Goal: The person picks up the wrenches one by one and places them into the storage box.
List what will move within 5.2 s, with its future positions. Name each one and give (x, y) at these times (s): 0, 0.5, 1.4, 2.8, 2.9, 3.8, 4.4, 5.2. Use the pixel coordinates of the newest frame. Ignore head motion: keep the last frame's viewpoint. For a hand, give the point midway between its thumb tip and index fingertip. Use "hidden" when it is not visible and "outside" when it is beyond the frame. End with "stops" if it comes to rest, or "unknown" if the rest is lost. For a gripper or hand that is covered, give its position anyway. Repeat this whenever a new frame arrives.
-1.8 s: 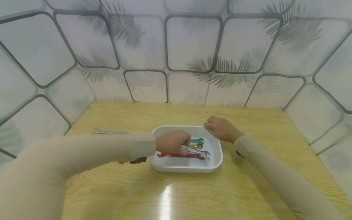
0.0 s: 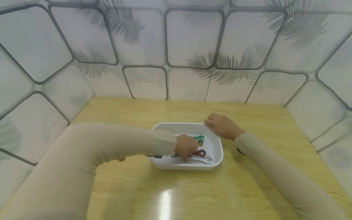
left hand: (187, 157) (188, 158) (187, 158) (147, 116) (139, 113) (107, 121) (105, 124) (105, 129)

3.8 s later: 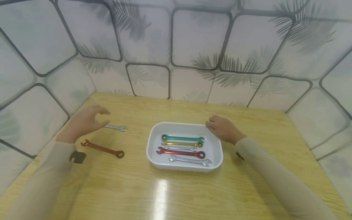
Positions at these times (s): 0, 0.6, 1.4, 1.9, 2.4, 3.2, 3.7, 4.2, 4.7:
left hand: (109, 118) (106, 120) (105, 125) (106, 126) (108, 127) stops

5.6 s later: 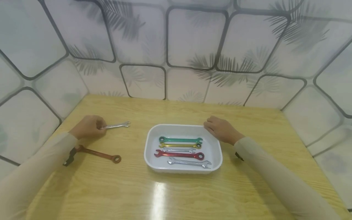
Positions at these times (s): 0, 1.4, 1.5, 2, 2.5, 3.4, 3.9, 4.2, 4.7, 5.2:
silver open-end wrench: (113, 126) (115, 126) (115, 125) (116, 123) (118, 121) (126, 115) (139, 115) (150, 116) (172, 123) (187, 134)
left hand: (105, 130) (108, 129) (108, 128) (110, 126) (112, 124) (119, 118) (131, 117) (141, 120) (162, 127) (178, 137)

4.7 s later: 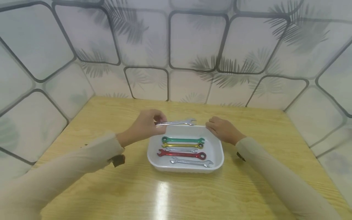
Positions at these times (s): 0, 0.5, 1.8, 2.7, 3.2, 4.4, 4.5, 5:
silver open-end wrench: (174, 123) (188, 134) (189, 139) (188, 143) (188, 144) (191, 144) stops
left hand: (165, 127) (180, 136) (187, 141) stops

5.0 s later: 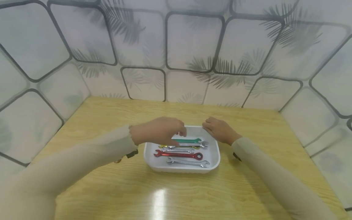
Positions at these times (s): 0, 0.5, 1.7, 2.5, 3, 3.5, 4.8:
copper-brown ratchet wrench: (118, 161) (118, 161) (118, 161) (118, 161) (118, 161) (96, 154) (96, 154)
left hand: (181, 141) (160, 134) (109, 134) (99, 143) (98, 151) (98, 153) (95, 153)

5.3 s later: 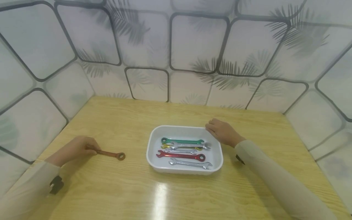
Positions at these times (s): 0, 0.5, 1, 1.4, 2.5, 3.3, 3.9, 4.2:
copper-brown ratchet wrench: (102, 153) (102, 152) (104, 152) (104, 152) (111, 145) (111, 145) (110, 139) (110, 137)
left hand: (98, 152) (98, 152) (97, 152) (97, 153) (102, 149) (105, 149) (104, 143) (103, 141)

